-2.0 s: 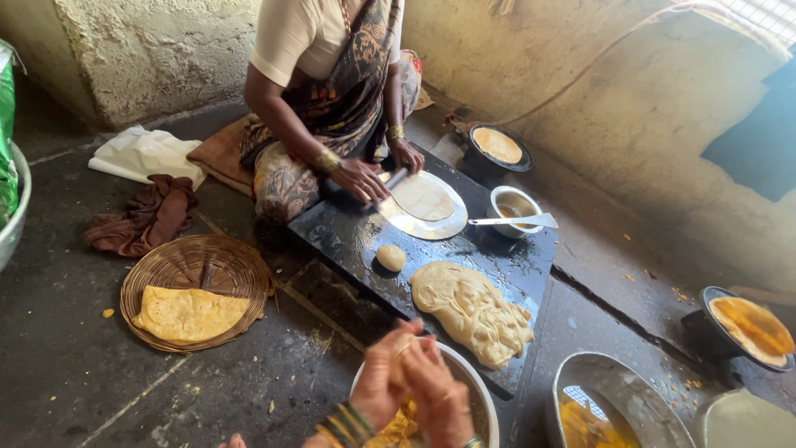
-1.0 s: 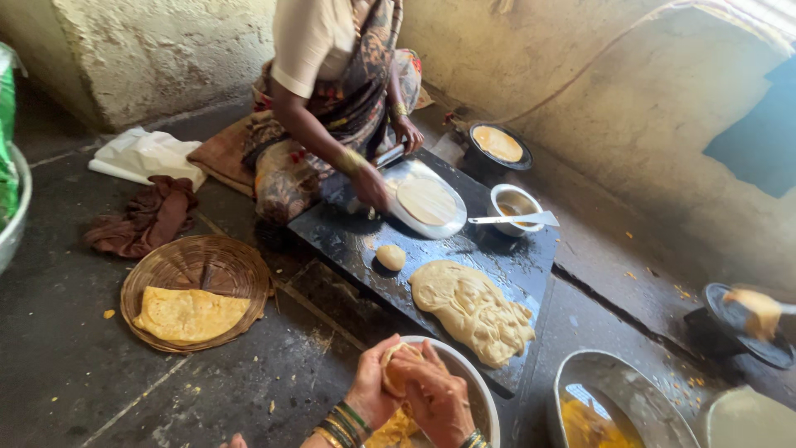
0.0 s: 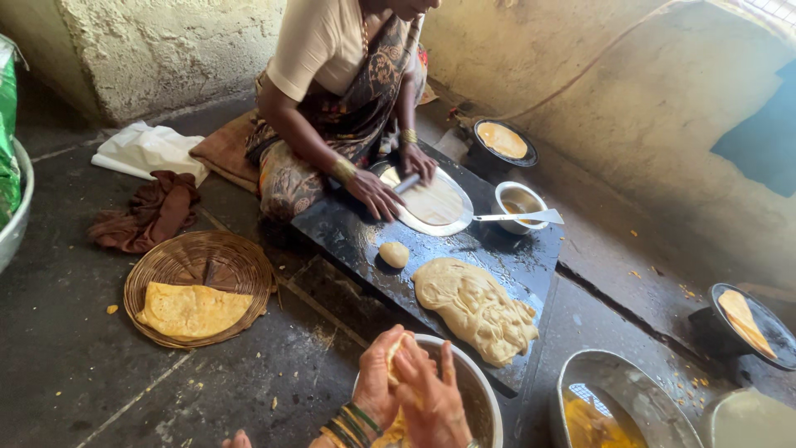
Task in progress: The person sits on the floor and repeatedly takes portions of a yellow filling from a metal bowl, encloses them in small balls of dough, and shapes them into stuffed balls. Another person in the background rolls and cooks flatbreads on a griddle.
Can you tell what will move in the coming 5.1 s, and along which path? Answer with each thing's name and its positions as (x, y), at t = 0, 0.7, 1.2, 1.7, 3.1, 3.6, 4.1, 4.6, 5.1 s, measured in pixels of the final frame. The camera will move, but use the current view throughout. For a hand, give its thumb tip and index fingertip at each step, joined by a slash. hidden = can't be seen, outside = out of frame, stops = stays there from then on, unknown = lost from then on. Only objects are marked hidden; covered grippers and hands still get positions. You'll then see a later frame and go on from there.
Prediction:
stuffed dough ball: (397, 362) (404, 378) (418, 383) (405, 378) (409, 396) (417, 398) (417, 402) (421, 403) (413, 394)
left hand: (388, 323)/(414, 334) (378, 339)/(421, 336) (385, 340)/(431, 361) (381, 328)/(440, 344) (390, 345)/(434, 354) (392, 354)/(425, 347) (389, 346)/(447, 359) (384, 347)/(439, 352) (389, 341)/(445, 350)
right hand: (403, 392)/(399, 363) (415, 358)/(415, 335) (407, 365)/(425, 340) (402, 418)/(412, 388) (415, 381)/(420, 354) (405, 383)/(405, 365) (400, 386)/(403, 368) (405, 385)/(412, 361) (398, 420)/(429, 376)

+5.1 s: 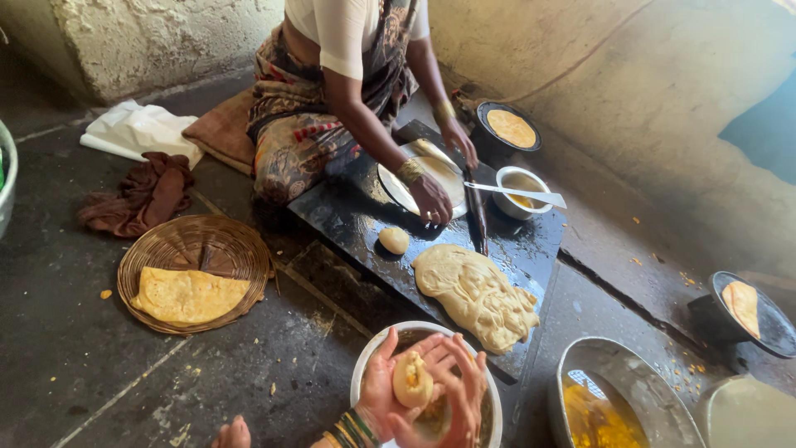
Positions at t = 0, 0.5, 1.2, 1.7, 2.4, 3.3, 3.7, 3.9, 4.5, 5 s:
stuffed dough ball: (412, 380) (407, 374) (417, 389) (416, 390) (413, 388) (410, 384) (429, 374) (439, 358) (430, 377) (425, 384)
left hand: (387, 326)/(444, 336) (382, 322)/(437, 331) (393, 326)/(455, 352) (390, 340)/(437, 347) (392, 339)/(437, 349) (382, 330)/(446, 347) (404, 338)/(428, 343) (429, 351)/(442, 344) (437, 358)/(434, 360) (426, 360)/(417, 346)
right hand: (396, 406)/(428, 363) (403, 413)/(422, 371) (390, 405)/(426, 335) (398, 389)/(421, 344) (403, 401)/(448, 332) (407, 397)/(413, 359) (433, 364)/(432, 351) (433, 368)/(458, 331) (441, 374)/(436, 362) (447, 371)/(441, 356)

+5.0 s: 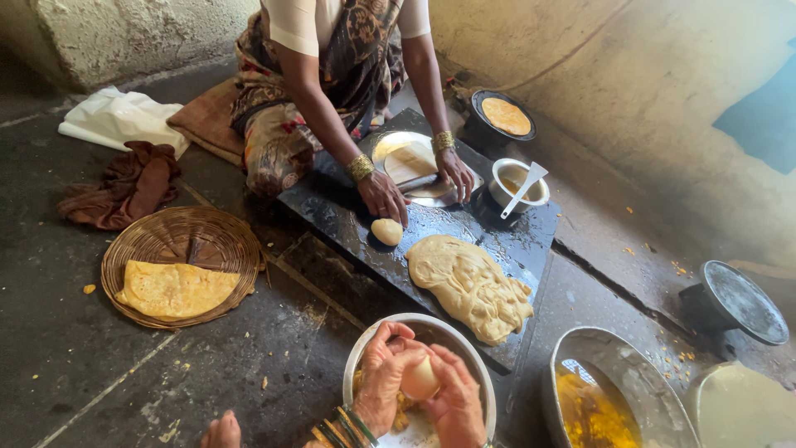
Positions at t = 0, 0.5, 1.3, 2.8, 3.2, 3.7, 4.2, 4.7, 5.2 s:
stuffed dough ball: (419, 376) (439, 394) (540, 446) hidden hidden hidden hidden hidden hidden
small piece of pale dough: hidden hidden hidden hidden hidden hidden (485, 328) (455, 400) (466, 368)
left hand: (420, 352)/(411, 338) (431, 333)/(442, 333) (456, 337)/(479, 358) (344, 287)/(367, 296) (368, 306)/(387, 319) (461, 322)/(473, 298) (474, 317)/(484, 318) (500, 335)/(506, 290) (475, 377)/(483, 368)
right hand: (441, 362)/(435, 347) (462, 386)/(445, 373) (568, 444)/(550, 429) (504, 328)/(513, 335) (466, 326)/(488, 327) (462, 327)/(481, 330) (475, 340)/(481, 328) (492, 416)/(469, 393) (472, 377)/(483, 365)

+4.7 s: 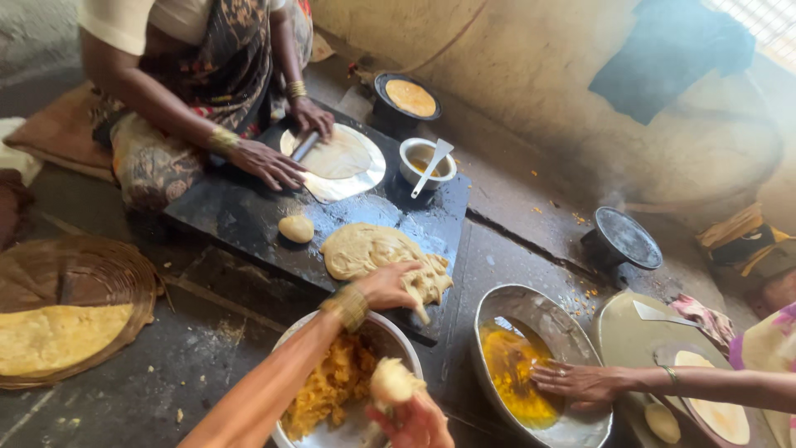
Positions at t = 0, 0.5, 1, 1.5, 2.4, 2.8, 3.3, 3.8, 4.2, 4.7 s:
small piece of pale dough: (393, 381) (397, 348) (374, 368) (365, 367) (339, 339) (337, 332) (357, 343) (362, 340) (366, 333) (361, 337)
left hand: (425, 310)/(426, 266) (402, 356)/(411, 345) (384, 370)/(376, 359) (379, 382)/(367, 365) (336, 318)/(349, 327) (341, 324)/(350, 318) (350, 320)/(362, 325) (347, 325)/(354, 335) (356, 330)/(360, 336) (350, 331)/(347, 312)
right hand: (428, 387)/(405, 371) (406, 355)/(416, 341) (369, 392)/(384, 354) (367, 393)/(377, 362) (420, 283)/(429, 277) (357, 322)/(365, 308) (361, 346)/(359, 334) (380, 347)/(374, 330) (379, 339)/(373, 331) (374, 341)/(372, 329)

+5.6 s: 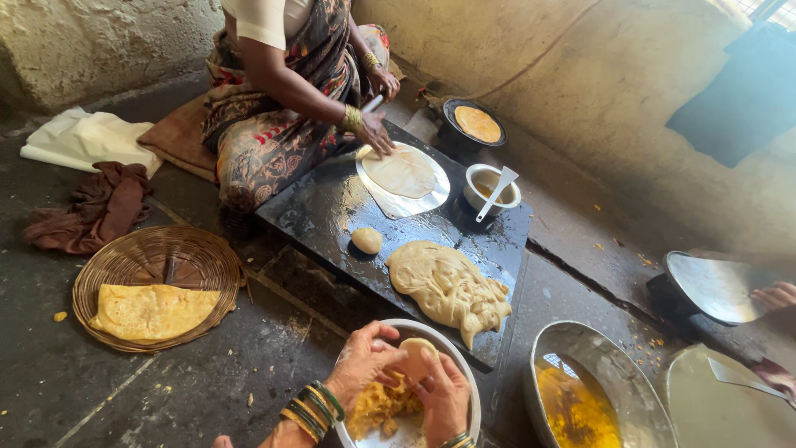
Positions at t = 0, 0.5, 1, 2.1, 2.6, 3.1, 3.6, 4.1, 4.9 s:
small piece of pale dough: (415, 358) (405, 366) (411, 369) (388, 352) (379, 345) (382, 338) (386, 345) stops
left hand: (406, 351)/(398, 337) (403, 363)/(406, 343) (390, 330)/(396, 334) (363, 314)/(395, 333) (360, 310)/(390, 323) (364, 303)/(393, 317) (367, 311)/(397, 325) stops
right hand: (430, 356)/(423, 353) (424, 367)/(429, 351) (436, 360)/(416, 355) (425, 365)/(428, 346) (394, 438)/(393, 397) outside/(408, 442) outside/(416, 427) (397, 443)/(416, 426) (417, 421)/(421, 412)

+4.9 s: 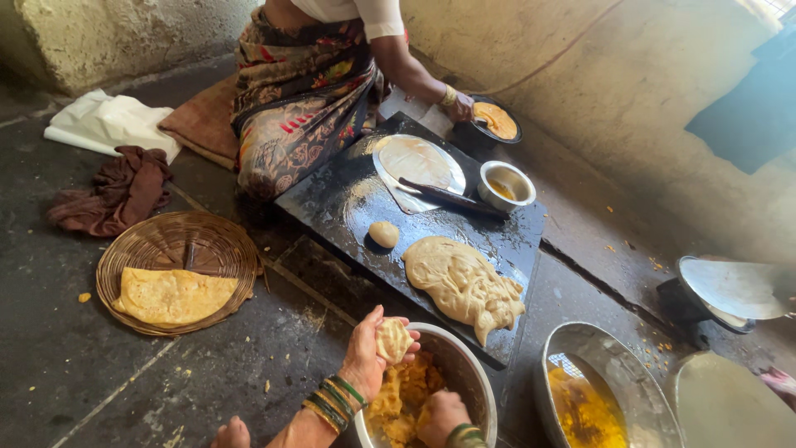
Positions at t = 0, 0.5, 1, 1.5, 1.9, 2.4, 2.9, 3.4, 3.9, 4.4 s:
small piece of pale dough: (393, 340) (394, 333) (396, 337) (395, 339) (395, 341) (395, 342) (407, 344) (410, 346) (403, 363) (396, 379)
lump of yellow filling: hidden (443, 409) (444, 403) (428, 395) (436, 405) (423, 408) (423, 396) (437, 364) (419, 371) (401, 378)
left hand: (376, 304)/(404, 319) (379, 299)/(407, 313) (380, 302)/(408, 317) (379, 304)/(408, 320) (379, 307)/(408, 323) (380, 307)/(410, 323) (416, 335)/(423, 328) (405, 317)/(425, 333) (426, 346)/(438, 347) (399, 347)/(413, 356)
right hand: (422, 413)/(427, 405) (432, 389)/(429, 380) (467, 361)/(445, 388) (451, 374)/(434, 367) (460, 369)/(439, 392) (451, 376)/(419, 375) (415, 396)/(427, 375) (438, 372)/(453, 355) (410, 382)/(419, 354) (406, 393)/(406, 362)

